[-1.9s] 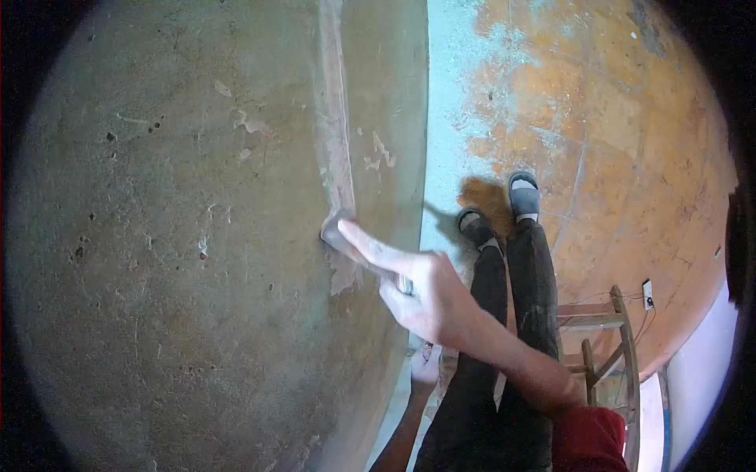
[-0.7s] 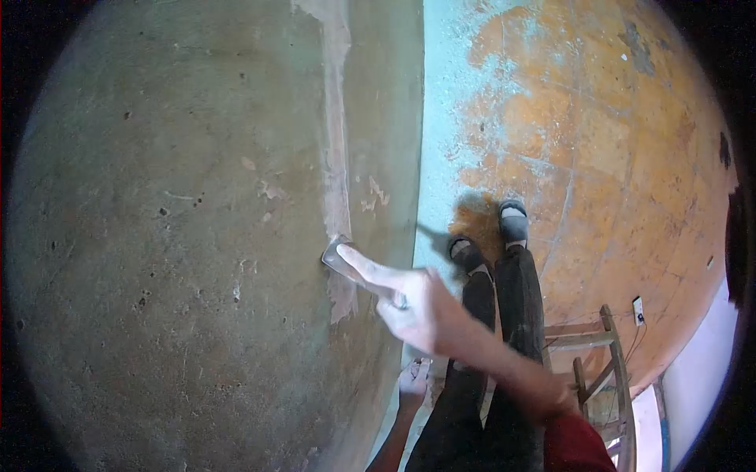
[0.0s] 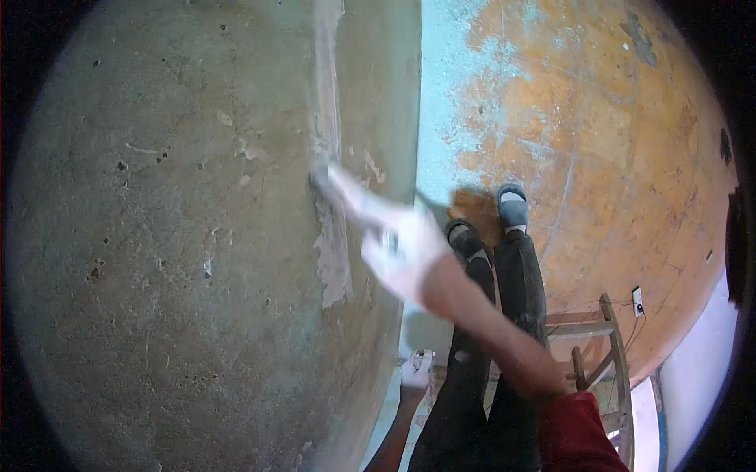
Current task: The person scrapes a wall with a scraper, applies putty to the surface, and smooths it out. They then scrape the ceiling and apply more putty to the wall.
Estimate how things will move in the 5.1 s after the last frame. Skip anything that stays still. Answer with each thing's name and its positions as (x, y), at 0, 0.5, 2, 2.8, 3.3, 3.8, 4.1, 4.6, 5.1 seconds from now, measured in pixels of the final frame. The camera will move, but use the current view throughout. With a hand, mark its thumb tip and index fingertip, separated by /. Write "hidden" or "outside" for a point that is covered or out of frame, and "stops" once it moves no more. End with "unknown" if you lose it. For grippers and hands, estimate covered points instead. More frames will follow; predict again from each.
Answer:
scraper with pale blue handle: (421, 359) (413, 357) (418, 409) (633, 383) hidden hidden hidden hidden hidden
scraper with dark handle: (347, 205) (347, 154) (600, 451) hidden hidden hidden hidden hidden hidden
left hand: (428, 351)/(431, 358) (419, 349)/(424, 358) (426, 412)/(425, 403) (662, 387)/(626, 362) unknown
right hand: (382, 257)/(343, 193) (377, 223)/(335, 158) (601, 437)/(592, 440) unknown

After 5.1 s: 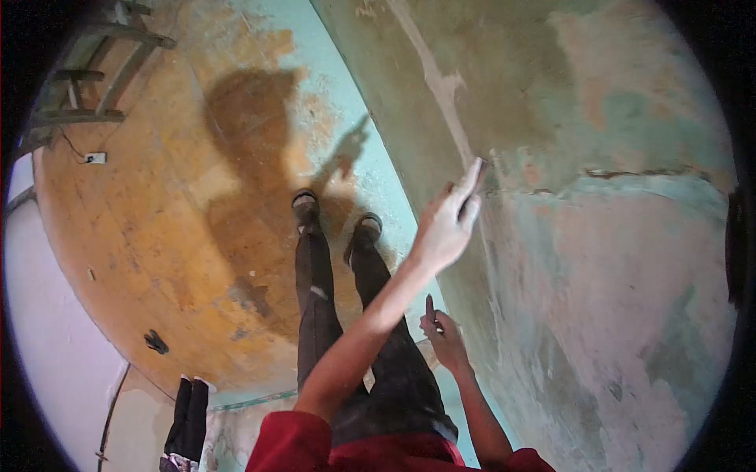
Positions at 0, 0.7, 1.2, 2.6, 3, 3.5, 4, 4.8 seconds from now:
scraper with pale blue handle: (471, 186) (489, 196) (492, 201) (484, 185) (481, 176) (471, 145) (479, 171) (473, 154)
scraper with dark handle: (432, 315) (444, 333) hidden (433, 333) (431, 335) (432, 333) (429, 333) (425, 330)
left hand: (476, 204)/(472, 164) (487, 203)/(484, 170) (491, 202)/(483, 172) (490, 195)/(482, 168) (488, 190)/(483, 162) (481, 164)/(472, 139) (484, 176)/(478, 148) (479, 153)/(472, 138)
right hand: (422, 321)/(425, 323) (430, 328)/(432, 329) (429, 331)/(431, 332) (426, 338)/(429, 342) (424, 339)/(426, 343) (425, 337)/(427, 341) (423, 337)/(426, 342) (419, 333)/(421, 339)

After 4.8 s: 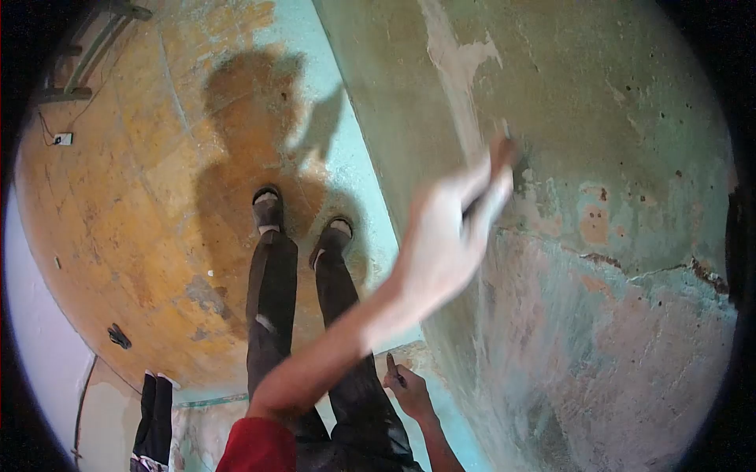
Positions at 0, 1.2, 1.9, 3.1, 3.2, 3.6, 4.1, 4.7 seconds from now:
scraper with pale blue handle: (494, 175) (480, 125) (489, 160) (471, 92) (487, 118) (456, 39) (477, 96) (512, 115)
scraper with dark handle: (395, 371) (399, 369) (391, 369) (395, 357) (395, 359) (401, 355) (399, 361) (400, 364)
left hand: (508, 176)/(493, 148) (500, 138)/(487, 111) (508, 148)/(482, 114) (493, 88)/(468, 45) (493, 117)/(479, 37) (462, 90)/(463, 30) (471, 116)/(475, 64) (512, 100)/(498, 35)

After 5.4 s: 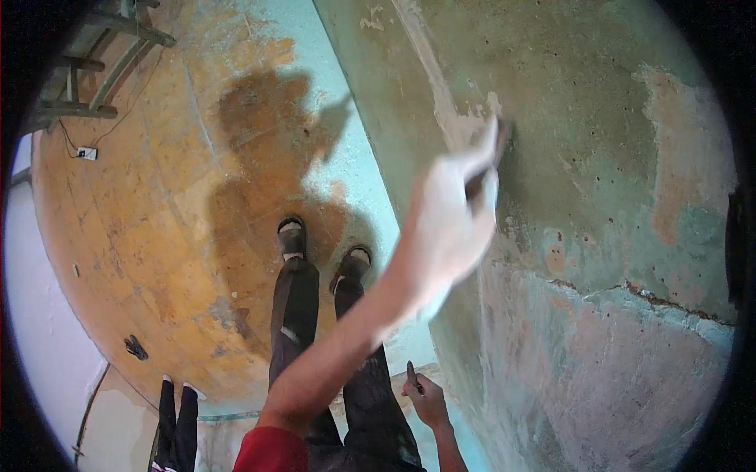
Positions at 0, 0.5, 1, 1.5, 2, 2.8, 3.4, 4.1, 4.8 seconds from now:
scraper with pale blue handle: (487, 168) (453, 290) (398, 287) (335, 279) (302, 320) (560, 264) (558, 312) (550, 186) (507, 234)
scraper with dark handle: (413, 378) (435, 362) (411, 326) (367, 326) (385, 349) (433, 408) (466, 429) (466, 361) (432, 353)
left hand: (496, 193)/(489, 140) (470, 294)/(461, 249) (417, 338)/(390, 281) (352, 308)/(326, 272) (264, 294)/(273, 296) (583, 289)/(575, 204) (566, 311)/(586, 222) (590, 210)/(557, 130) (503, 153)/(487, 120)
right hand: (406, 385)/(407, 389) (421, 366)/(416, 370) (388, 350)/(396, 318) (337, 351)/(355, 323) (303, 357)/(327, 329) (511, 367)/(521, 300) (541, 378)/(545, 319) (551, 315)/(548, 246) (501, 280)/(517, 227)

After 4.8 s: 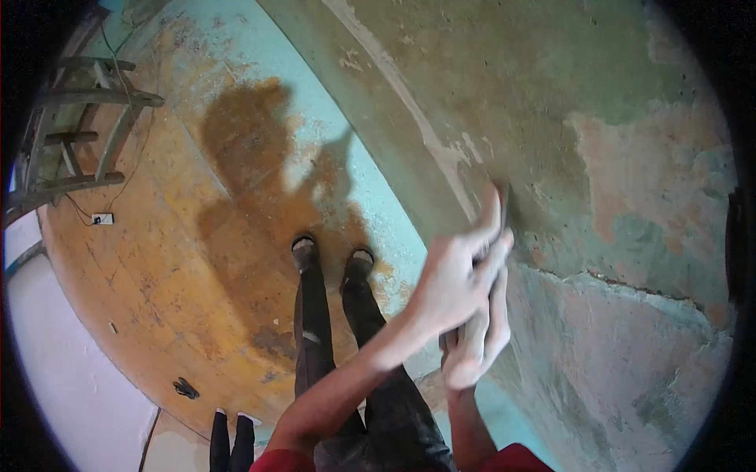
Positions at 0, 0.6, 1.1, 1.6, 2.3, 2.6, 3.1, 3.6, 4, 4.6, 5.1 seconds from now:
scraper with pale blue handle: (489, 248) (456, 211) (461, 230) (441, 198) (455, 215) (442, 191) (437, 183) (438, 209) (435, 190) (430, 188) (441, 208)
scraper with dark handle: (449, 340) (429, 293) (423, 308) (412, 282) (424, 301) (420, 277) (409, 268) (401, 282) (408, 267) (399, 262) (402, 278)
left hand: (477, 188)/(464, 156) (482, 202)/(471, 163) (471, 210)/(465, 173) (461, 175)/(453, 157) (474, 201)/(472, 203) (451, 162)/(450, 168) (447, 163)/(447, 165) (447, 179)/(449, 160) (448, 185)/(446, 140) (446, 191)/(445, 151) (446, 195)/(452, 162)
right hand: (487, 284)/(497, 240) (465, 256)/(473, 221) (448, 257)/(464, 225) (445, 236)/(452, 198) (449, 260)/(455, 222) (439, 228)/(444, 195) (432, 216)/(437, 184) (429, 230)/(442, 191) (433, 236)/(444, 210) (423, 238)/(438, 205) (422, 241)/(430, 216)

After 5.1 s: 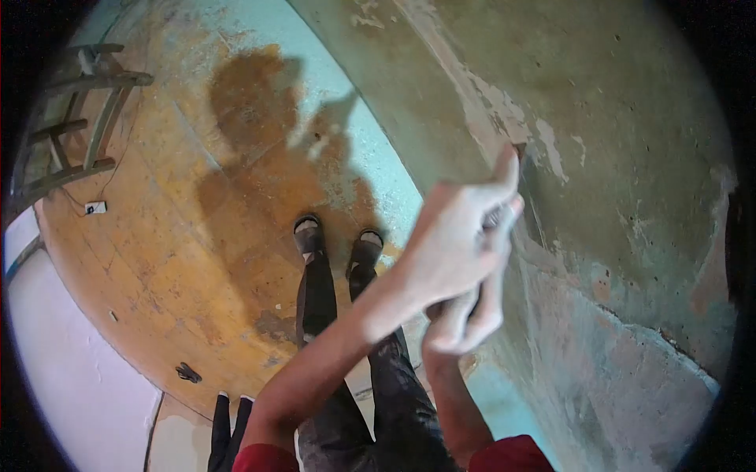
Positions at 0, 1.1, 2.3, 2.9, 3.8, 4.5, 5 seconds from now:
scraper with pale blue handle: (494, 218) (503, 230) (494, 209) (501, 237) (485, 204) (488, 205) (477, 178)
scraper with dark handle: (437, 310) hidden (435, 314) (450, 325) (424, 302) (439, 303) (429, 282)
left hand: (501, 202)/(511, 157) (519, 207)/(512, 154) (512, 193)/(511, 143) (520, 215)/(515, 162) (504, 202)/(503, 155) (502, 187)/(483, 132) (501, 163)/(485, 105)
right hand: (468, 266)/(475, 225) (489, 271)/(502, 223) (482, 259)/(502, 211) (485, 280)/(491, 244) (462, 268)/(469, 232) (466, 252)/(482, 212) (467, 236)/(482, 194)

